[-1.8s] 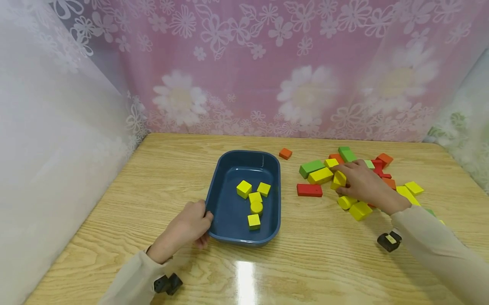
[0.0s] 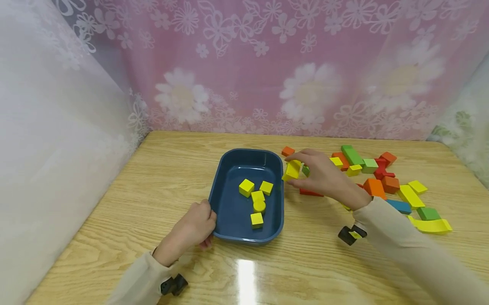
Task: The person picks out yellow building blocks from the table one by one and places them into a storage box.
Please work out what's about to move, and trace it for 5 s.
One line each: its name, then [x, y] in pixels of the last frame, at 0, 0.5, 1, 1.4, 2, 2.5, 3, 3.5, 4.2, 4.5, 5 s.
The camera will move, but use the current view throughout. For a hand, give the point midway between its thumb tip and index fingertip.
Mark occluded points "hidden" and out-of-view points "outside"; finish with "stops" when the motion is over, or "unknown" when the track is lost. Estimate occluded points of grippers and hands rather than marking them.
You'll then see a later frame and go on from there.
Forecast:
yellow rectangular block: [293, 170] [272, 176] [262, 183] [261, 182] [243, 175] stops
right hand: [292, 172] [273, 178] [264, 186] [264, 186] [264, 187] [266, 190] [266, 189] [283, 171] [313, 170] [312, 170] [313, 163]

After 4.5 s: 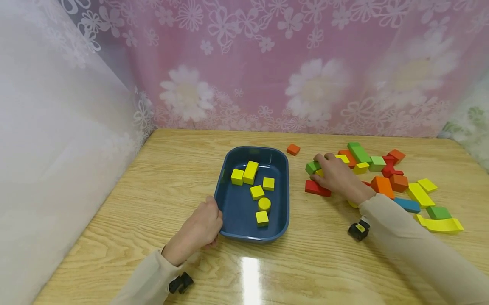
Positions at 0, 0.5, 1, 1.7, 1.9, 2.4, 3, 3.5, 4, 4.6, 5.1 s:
yellow rectangular block: [321, 171] [323, 169] [299, 159] [267, 171] [262, 173] [250, 174] hidden hidden hidden [260, 180] [260, 180]
right hand: [318, 168] [319, 161] [290, 156] [261, 169] [256, 172] [249, 176] [248, 180] [243, 181] [239, 179] [296, 154] [421, 183]

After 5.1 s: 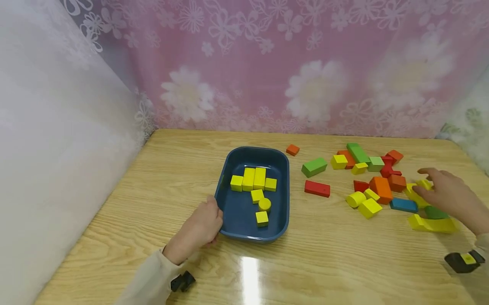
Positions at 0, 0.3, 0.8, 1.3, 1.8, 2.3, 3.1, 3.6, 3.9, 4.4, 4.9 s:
long flat yellow block: [416, 195] [418, 193] [419, 191] [417, 182] [382, 169] [308, 163] [263, 172] [236, 196] stops
right hand: [419, 183] [420, 193] [420, 192] [417, 184] [382, 171] [312, 164] [267, 174] [242, 195] [243, 193] [256, 183] [381, 158]

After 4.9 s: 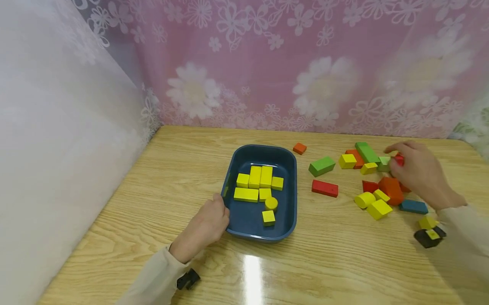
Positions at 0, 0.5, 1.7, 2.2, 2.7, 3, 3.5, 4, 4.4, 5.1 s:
flat yellow square block: [435, 187] [434, 186] [429, 179] [382, 168] [307, 175] [280, 185] [277, 192] stops
right hand: [391, 158] [431, 186] [427, 180] [381, 173] [307, 179] [285, 188] [281, 195] [281, 193] [282, 198] [349, 194]

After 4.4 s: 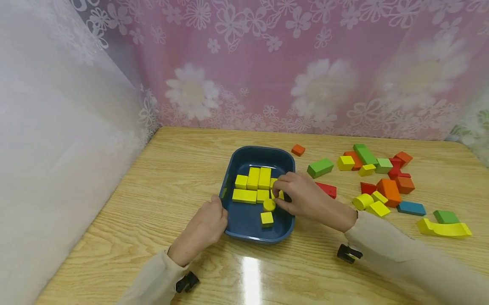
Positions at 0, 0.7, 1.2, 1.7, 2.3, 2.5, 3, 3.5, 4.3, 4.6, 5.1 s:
yellow cylinder block: [363, 202] [363, 202] [364, 199] [363, 200] [362, 201] [360, 201] [333, 186] [292, 179] [246, 211] stops
right hand: [281, 199] [347, 196] [359, 199] [360, 202] [359, 204] [358, 203] [331, 188] [291, 182] [247, 213] [246, 218] [246, 218]

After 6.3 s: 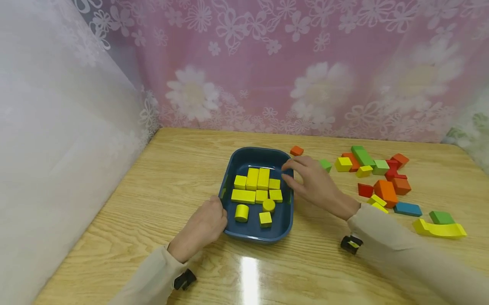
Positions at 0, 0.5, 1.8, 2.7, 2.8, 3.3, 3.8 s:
yellow cube block: [344, 164] [339, 167] [341, 168] [288, 175] [281, 179] [251, 206] [249, 215]
right hand: [288, 174] [340, 167] [340, 170] [288, 177] [282, 181] [252, 208] [248, 216]

